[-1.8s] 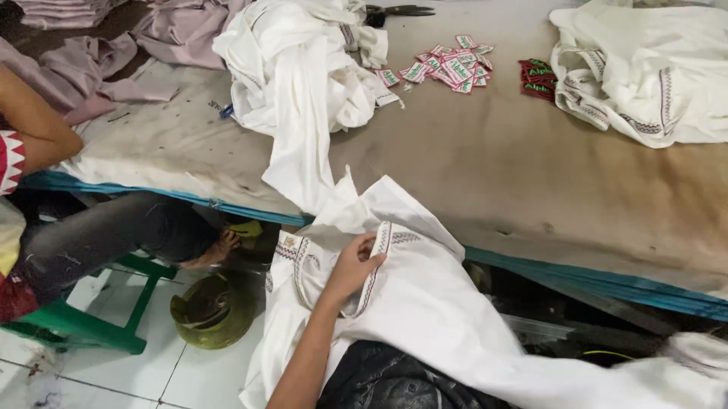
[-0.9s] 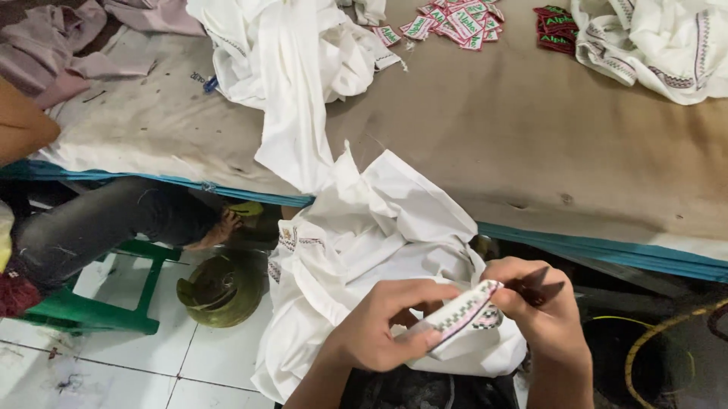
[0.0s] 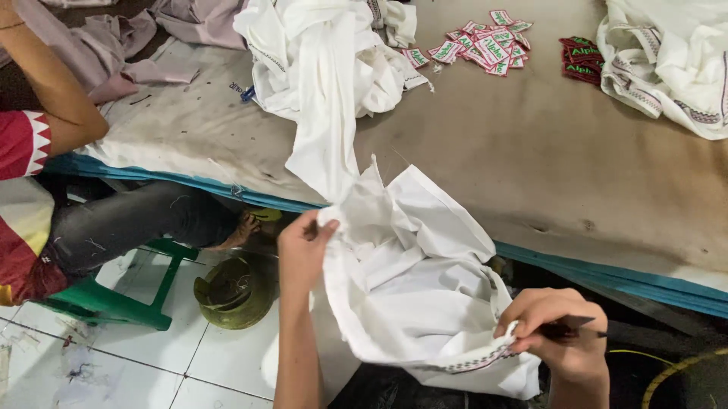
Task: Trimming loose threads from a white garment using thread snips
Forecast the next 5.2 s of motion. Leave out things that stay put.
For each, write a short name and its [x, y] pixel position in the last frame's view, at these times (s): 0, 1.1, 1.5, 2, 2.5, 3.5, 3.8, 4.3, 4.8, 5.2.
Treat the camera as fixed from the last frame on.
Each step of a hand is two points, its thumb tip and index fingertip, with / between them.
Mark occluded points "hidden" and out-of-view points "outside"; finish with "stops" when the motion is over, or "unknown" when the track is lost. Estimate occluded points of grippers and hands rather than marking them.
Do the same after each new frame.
white shirt with patterned trim: [404, 284] [407, 282] [413, 283] [413, 287] [431, 305] [441, 321] [446, 320] [446, 321] [444, 319] [450, 322]
metal thread snips: [571, 328] [508, 314] [486, 330] [515, 313] [584, 335] [540, 340] [543, 341] [541, 337] [527, 329] [518, 309]
left hand: [336, 224]/[334, 220] [422, 286]/[432, 274] [417, 276]/[426, 265] [444, 292]/[447, 294] [520, 323]/[507, 327] [532, 326]/[506, 328] [533, 325]/[509, 329] [529, 319]/[508, 326] [522, 320]/[510, 325] [510, 304]/[500, 315]
right hand: [512, 344]/[518, 335] [459, 304]/[459, 295] [446, 322]/[449, 306] [467, 299]/[472, 293] [570, 355]/[562, 325] [545, 361]/[583, 355] [546, 360]/[585, 358] [541, 354]/[576, 351] [534, 340]/[571, 344] [522, 318]/[566, 319]

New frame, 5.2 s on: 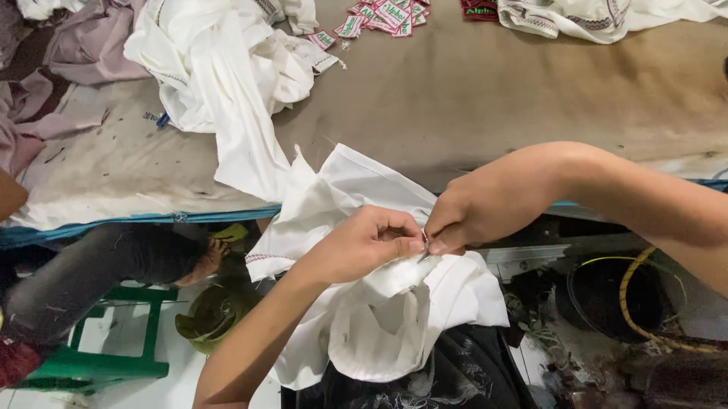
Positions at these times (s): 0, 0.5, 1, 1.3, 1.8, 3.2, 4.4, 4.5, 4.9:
white shirt with patterned trim: [375, 278] [371, 276] [370, 279] [371, 280] [368, 278] [340, 272] stops
metal thread snips: [428, 247] [423, 248] [428, 255] [427, 262] [422, 259] [402, 216] [391, 271] stops
left hand: [424, 245]/[419, 258] [419, 243]/[413, 257] [420, 251]/[420, 258] [421, 256]/[421, 265] [418, 252]/[417, 262] [349, 252]/[358, 249] [354, 266]/[353, 274] stops
right hand: [432, 254]/[470, 243] [430, 248]/[464, 243] [434, 251]/[449, 263] [431, 257]/[450, 269] [429, 255]/[453, 265] [372, 232]/[369, 220] [395, 285]/[402, 267] [397, 283]/[402, 264] [396, 281]/[401, 260]

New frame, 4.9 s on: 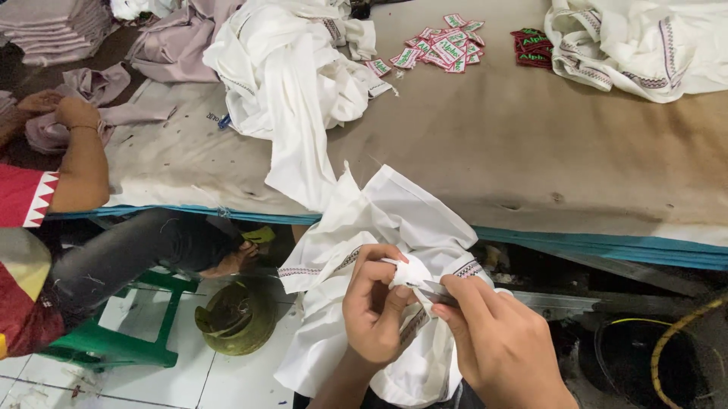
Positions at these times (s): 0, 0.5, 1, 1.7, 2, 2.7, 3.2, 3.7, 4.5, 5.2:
metal thread snips: [436, 293] [431, 296] [430, 296] [440, 291] [432, 294] [427, 292] [426, 292] [428, 292] [453, 297] [475, 282]
left hand: [403, 282]/[400, 288] [403, 288]/[404, 291] [407, 287]/[407, 290] [402, 282]/[404, 284] [408, 284]/[408, 287] [406, 286]/[400, 291] [406, 285]/[401, 288] [407, 282]/[401, 286] [410, 285]/[411, 285] [408, 296]/[418, 290]
right hand: [440, 307]/[446, 287] [434, 304]/[444, 295] [433, 303]/[447, 304] [439, 305]/[448, 291] [435, 305]/[445, 295] [432, 307]/[441, 300] [427, 305]/[442, 302] [430, 300]/[446, 299] [428, 303]/[440, 272] [423, 286]/[427, 257]

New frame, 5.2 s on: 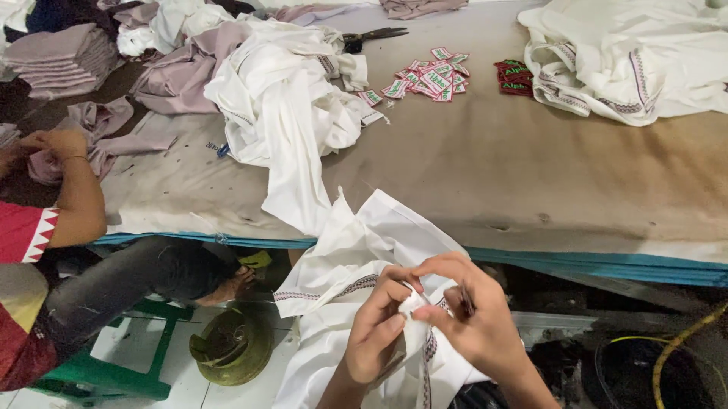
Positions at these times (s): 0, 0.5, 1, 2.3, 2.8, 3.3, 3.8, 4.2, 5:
white shirt with patterned trim: [381, 309] [392, 309] [391, 311] [397, 302] [392, 304] [388, 306] [383, 304] [387, 299] [388, 297]
metal thread snips: [465, 301] [476, 291] [452, 327] [462, 290] [460, 293] [443, 290] [446, 288] [443, 294] [454, 298]
left hand: [400, 316]/[410, 310] [382, 297]/[388, 292] [366, 278]/[379, 280] [406, 267]/[409, 271] [403, 275]/[410, 277] [399, 275]/[402, 284] [398, 278]/[399, 285] [403, 283]/[403, 288] [411, 278]/[411, 287]
right hand: [415, 306]/[419, 277] [443, 274]/[435, 280] [431, 365]/[419, 353] [425, 301]/[422, 292] [418, 305]/[413, 293] [412, 290]/[411, 283] [412, 287]/[413, 288] [414, 290]/[417, 288] [418, 290]/[427, 295]

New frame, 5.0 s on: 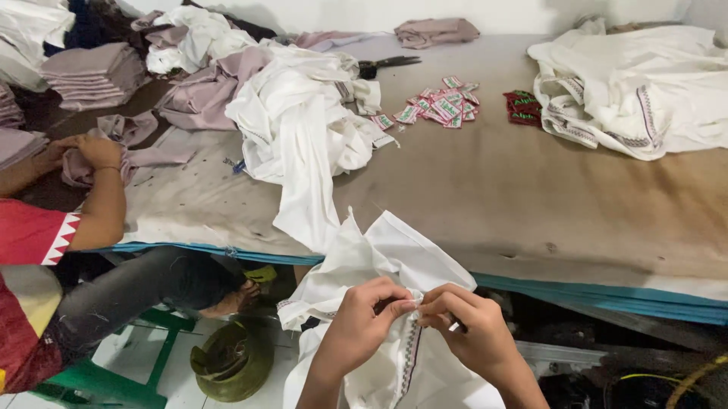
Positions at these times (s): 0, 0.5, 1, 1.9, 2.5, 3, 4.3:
white shirt with patterned trim: [392, 320] [392, 324] [380, 322] [383, 304] [388, 320] [390, 323] [388, 335]
metal thread snips: [457, 325] [445, 322] [443, 313] [438, 328] [448, 330] [438, 358] [448, 357]
left hand: [416, 302]/[415, 311] [411, 301]/[411, 306] [416, 310]/[409, 321] [385, 308]/[405, 301] [403, 301]/[395, 316] [413, 312]/[397, 333] [426, 366]/[418, 350]
right hand: [422, 315]/[431, 320] [422, 311]/[422, 313] [425, 300]/[425, 310] [444, 314]/[422, 301] [435, 304]/[420, 310] [424, 327]/[415, 325] [434, 331]/[419, 326]

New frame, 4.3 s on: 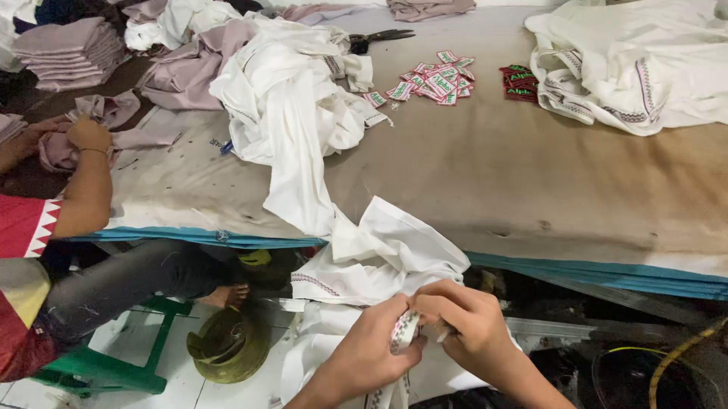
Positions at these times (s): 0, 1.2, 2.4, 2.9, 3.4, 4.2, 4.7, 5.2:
metal thread snips: [445, 333] hidden [460, 326] [456, 339] [450, 351] [451, 348] [463, 341] [464, 343]
left hand: [423, 342]/[414, 326] [412, 311]/[406, 332] [390, 317]/[400, 312] [399, 333]/[392, 340] [406, 352]/[388, 354] [384, 395]/[383, 404] [396, 347]/[426, 335] [398, 329]/[402, 335]
right hand: [431, 307]/[415, 303] [410, 326]/[412, 325] [428, 321]/[427, 325] [431, 332]/[425, 334] [429, 362]/[450, 371] [423, 340]/[417, 336] [431, 323]/[427, 322] [437, 318]/[431, 324]

